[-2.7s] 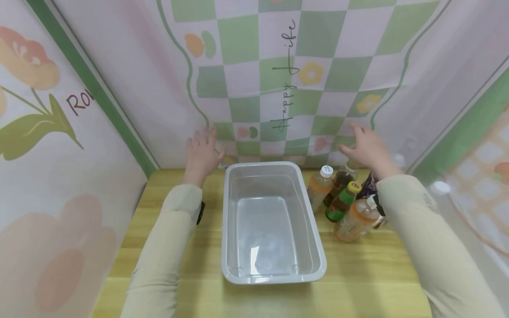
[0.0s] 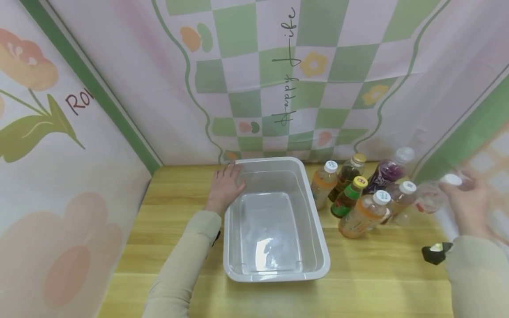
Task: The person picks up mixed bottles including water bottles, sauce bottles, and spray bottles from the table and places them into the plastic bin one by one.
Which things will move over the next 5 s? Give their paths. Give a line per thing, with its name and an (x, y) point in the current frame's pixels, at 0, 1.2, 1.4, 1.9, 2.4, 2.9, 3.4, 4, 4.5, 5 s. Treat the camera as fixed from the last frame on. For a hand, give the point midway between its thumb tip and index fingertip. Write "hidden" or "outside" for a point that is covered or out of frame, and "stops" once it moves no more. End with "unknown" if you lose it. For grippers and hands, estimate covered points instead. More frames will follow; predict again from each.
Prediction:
clear water bottle with white cap: (425, 200) hidden hidden hidden (385, 129) (330, 148) (294, 167) (276, 179) (269, 184) (261, 186)

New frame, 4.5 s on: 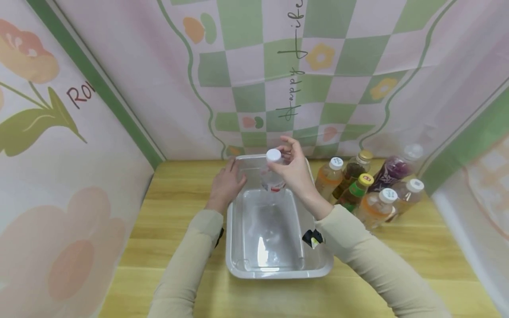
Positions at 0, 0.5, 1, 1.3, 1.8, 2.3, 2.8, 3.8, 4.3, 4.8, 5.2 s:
clear water bottle with white cap: (274, 181) (265, 182) (260, 185) (257, 186) stops
right hand: (285, 150) (280, 154) (274, 159) (271, 160) (269, 161) (266, 160) (264, 159) (316, 120) (378, 119) (433, 122) (446, 132)

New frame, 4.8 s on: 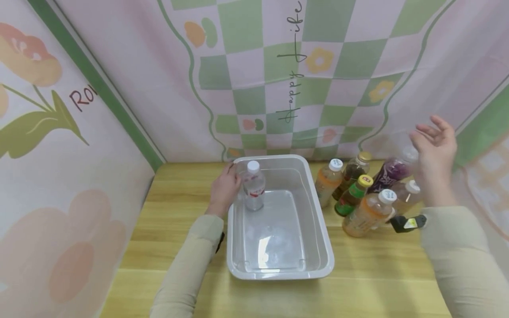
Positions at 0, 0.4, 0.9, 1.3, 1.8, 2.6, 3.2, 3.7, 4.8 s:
purple drink bottle: (394, 171) (394, 171) (394, 171) (394, 171) (393, 171) (392, 175) (399, 173) (403, 165) hidden
right hand: (430, 124) (444, 133) (435, 143) (425, 145) (419, 148) (426, 150) (442, 147) (452, 133) unknown

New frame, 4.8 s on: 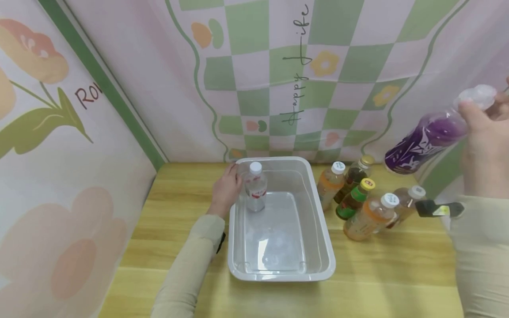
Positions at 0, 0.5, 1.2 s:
purple drink bottle: hidden (409, 134) (329, 158)

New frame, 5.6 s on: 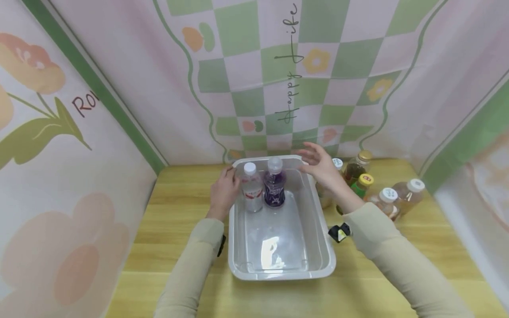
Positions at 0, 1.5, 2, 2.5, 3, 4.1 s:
green-labeled sauce bottle with yellow cap: (357, 189) (357, 189) (357, 189) (357, 189) (350, 191) (347, 190)
right hand: (313, 154) (381, 159) (376, 169) (373, 173) (371, 176) (373, 167)

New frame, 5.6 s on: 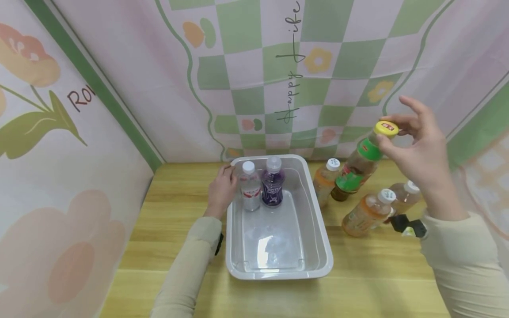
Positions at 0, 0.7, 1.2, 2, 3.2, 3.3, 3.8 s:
green-labeled sauce bottle with yellow cap: (360, 165) (317, 169) (304, 173) (296, 178) (291, 183) stops
right hand: (400, 118) (344, 125) (325, 137) (309, 154) (304, 163) stops

